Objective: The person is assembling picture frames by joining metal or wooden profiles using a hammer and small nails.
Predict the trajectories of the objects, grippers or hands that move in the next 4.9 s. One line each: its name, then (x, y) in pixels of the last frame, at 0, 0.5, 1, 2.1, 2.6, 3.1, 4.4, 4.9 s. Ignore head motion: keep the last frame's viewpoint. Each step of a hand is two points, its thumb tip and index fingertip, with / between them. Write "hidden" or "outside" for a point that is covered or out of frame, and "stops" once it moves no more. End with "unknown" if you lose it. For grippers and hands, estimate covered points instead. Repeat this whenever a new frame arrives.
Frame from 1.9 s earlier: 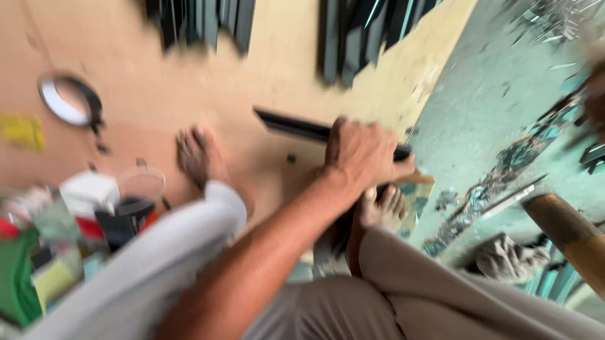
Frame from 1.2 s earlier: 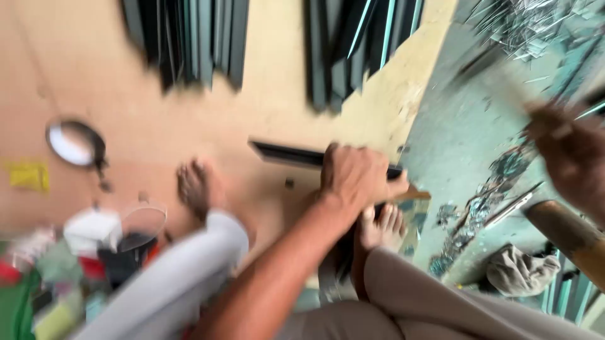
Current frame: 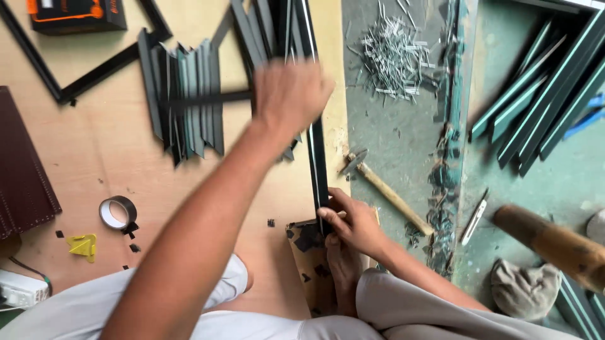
black L-shaped frame half: (307, 104) (494, 155) hidden hidden hidden hidden hidden hidden
long black frame profile: hidden hidden (380, 127) (358, 175) (335, 224) (329, 249) (329, 229) (331, 227)
short black frame profile: hidden hidden hidden hidden hidden (317, 133) (282, 186) (286, 183)
left hand: (324, 76)/(312, 88) (298, 105)/(273, 85) (306, 133)/(311, 120) unknown
right hand: (325, 209)/(326, 191) (511, 137)/(502, 143) (346, 148)/(350, 115) (376, 158)/(371, 159) (338, 200)/(333, 193) (328, 225)/(329, 211) (338, 180)/(339, 185) (339, 175)/(341, 184)

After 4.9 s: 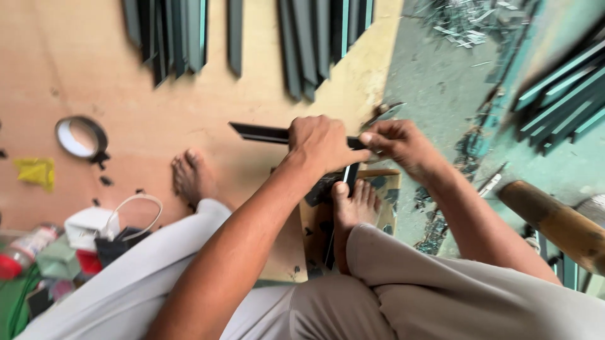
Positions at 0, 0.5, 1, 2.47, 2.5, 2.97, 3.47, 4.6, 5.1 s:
long black frame profile: (344, 194) (343, 192) (342, 195) (340, 196) (340, 195) (339, 194) (335, 192) (329, 205) (327, 207)
short black frame profile: (298, 137) (294, 136) (296, 137) (294, 143) (294, 142) (292, 138) (292, 137) (295, 150) (293, 148)
left hand: (369, 157)/(331, 146) (368, 150)/(328, 149) (369, 152)/(329, 149) (368, 159)/(332, 155) (369, 158)/(332, 155) (366, 158)/(332, 151) (363, 147)/(330, 150) (362, 158)/(340, 159) (362, 154)/(331, 166)
right hand: (364, 135)/(362, 145) (484, 72)/(498, 56) (478, 80)/(466, 80) (357, 134)/(359, 135) (357, 135)/(360, 136) (355, 146)/(349, 108) (398, 165)/(414, 145) unknown

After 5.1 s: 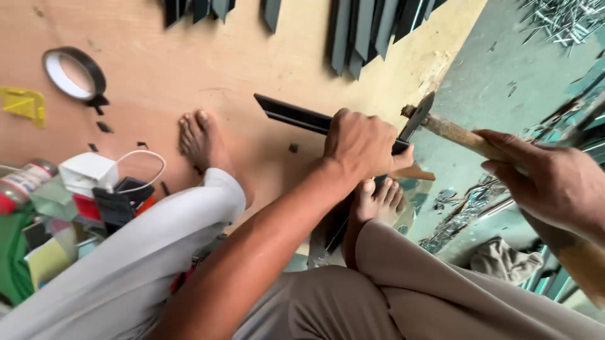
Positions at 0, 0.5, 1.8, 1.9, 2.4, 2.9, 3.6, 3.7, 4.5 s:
wooden-handled hammer: (470, 140) (452, 140) (452, 150) stops
long black frame profile: hidden hidden outside outside outside (550, 97) (364, 184) (364, 191) (371, 181)
short black frame profile: hidden hidden hidden hidden hidden outside outside outside (336, 112)
left hand: (412, 145)/(372, 152) (400, 128)/(384, 135) outside outside (429, 33)/(438, 20) outside outside outside (396, 136)/(394, 117)
right hand: (502, 149)/(490, 116) (447, 163)/(456, 142) outside (598, 152)/outside (450, 88)/(427, 67) outside (403, 133)/(394, 132) (395, 139)/(391, 138) (398, 145)/(390, 139)

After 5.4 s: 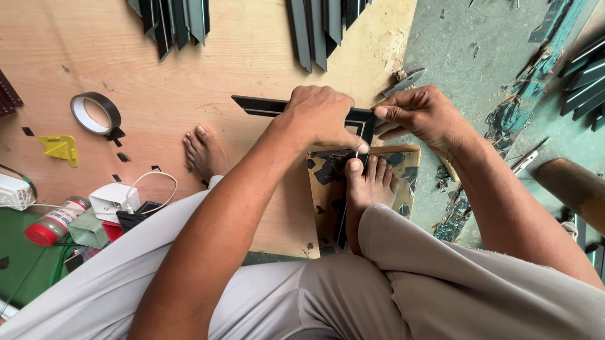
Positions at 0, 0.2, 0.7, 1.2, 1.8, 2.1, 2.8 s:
small steel nail: hidden hidden hidden hidden (378, 92) (369, 103) (368, 109)
left hand: (364, 156)/(342, 124) (383, 148)/(334, 129) (382, 127)/(339, 123) (382, 128)/(339, 125) (380, 126)/(340, 125) (378, 129)/(342, 126) (381, 133)/(344, 132)
right hand: (379, 109)/(374, 114) (379, 111)/(375, 116) (481, 36)/(475, 35) (505, 9)/(509, 6) (398, 78)/(393, 82) (371, 96)/(371, 99) (374, 110)/(373, 112)

